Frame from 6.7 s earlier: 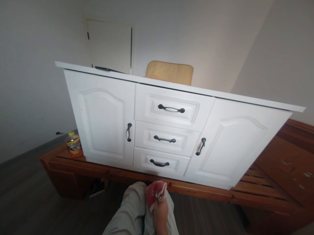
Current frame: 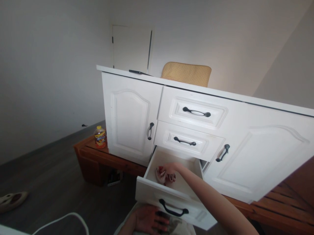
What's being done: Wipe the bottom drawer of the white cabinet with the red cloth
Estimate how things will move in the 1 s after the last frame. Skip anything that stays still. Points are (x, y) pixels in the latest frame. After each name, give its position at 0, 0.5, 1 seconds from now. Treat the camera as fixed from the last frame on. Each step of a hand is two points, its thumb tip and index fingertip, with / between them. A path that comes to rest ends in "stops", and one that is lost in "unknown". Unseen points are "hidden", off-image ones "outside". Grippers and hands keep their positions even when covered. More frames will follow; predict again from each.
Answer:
red and white cloth: hidden (172, 180) (187, 164)

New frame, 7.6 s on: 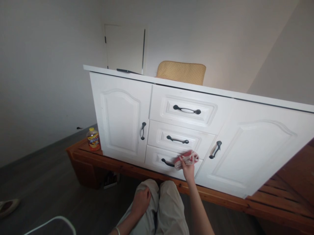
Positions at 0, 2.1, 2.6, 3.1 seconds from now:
red and white cloth: (186, 159) (186, 166) (164, 202) (160, 205)
right hand: (177, 156)/(178, 154) (186, 165)/(186, 164) unknown

